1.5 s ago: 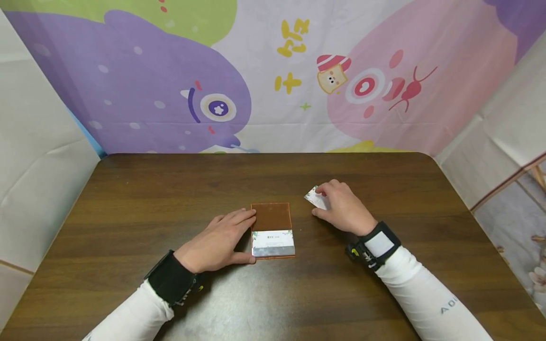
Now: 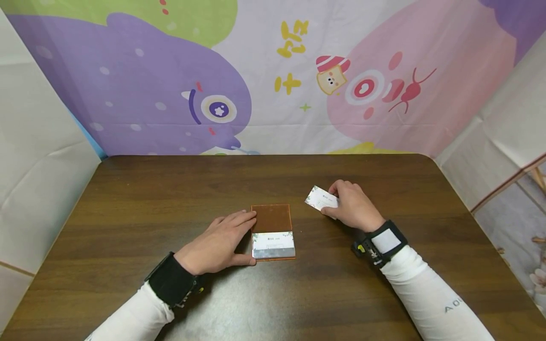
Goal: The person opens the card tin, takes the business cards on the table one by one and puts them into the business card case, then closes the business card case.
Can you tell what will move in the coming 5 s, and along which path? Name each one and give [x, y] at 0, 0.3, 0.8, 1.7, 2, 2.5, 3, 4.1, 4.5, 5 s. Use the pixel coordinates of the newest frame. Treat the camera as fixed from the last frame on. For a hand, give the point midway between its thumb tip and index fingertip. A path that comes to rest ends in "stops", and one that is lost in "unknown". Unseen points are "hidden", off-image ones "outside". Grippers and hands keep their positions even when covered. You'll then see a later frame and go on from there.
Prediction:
white business card with leaf print: [322, 200] [322, 203] [319, 203] [307, 202] [300, 203] [288, 209] [279, 215] [272, 228] [272, 231] [272, 236]
right hand: [321, 201] [322, 197] [322, 193] [310, 191] [304, 192] [292, 196] [282, 202] [274, 213] [274, 216] [274, 220]

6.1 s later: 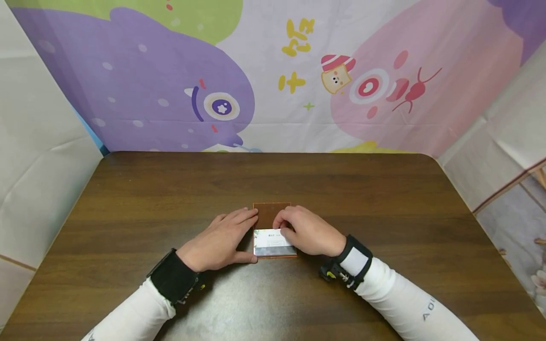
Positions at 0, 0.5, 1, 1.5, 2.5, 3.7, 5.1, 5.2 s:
right hand: [275, 226] [275, 227] [279, 225] [288, 225] [289, 234] [293, 229] [287, 235] [286, 235]

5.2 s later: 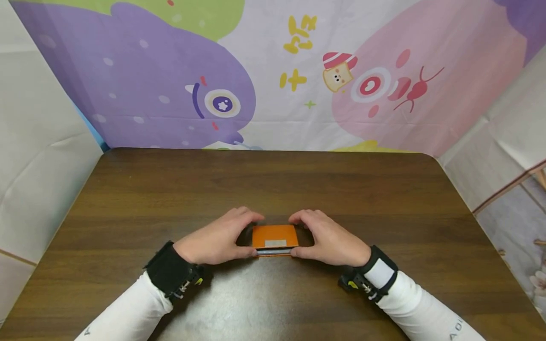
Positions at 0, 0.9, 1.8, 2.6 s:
orange business card case: [275, 240] [275, 240] [280, 233] [285, 225]
left hand: [260, 232] [261, 236] [266, 231] [270, 223]
right hand: [286, 234] [286, 237] [289, 229] [295, 224]

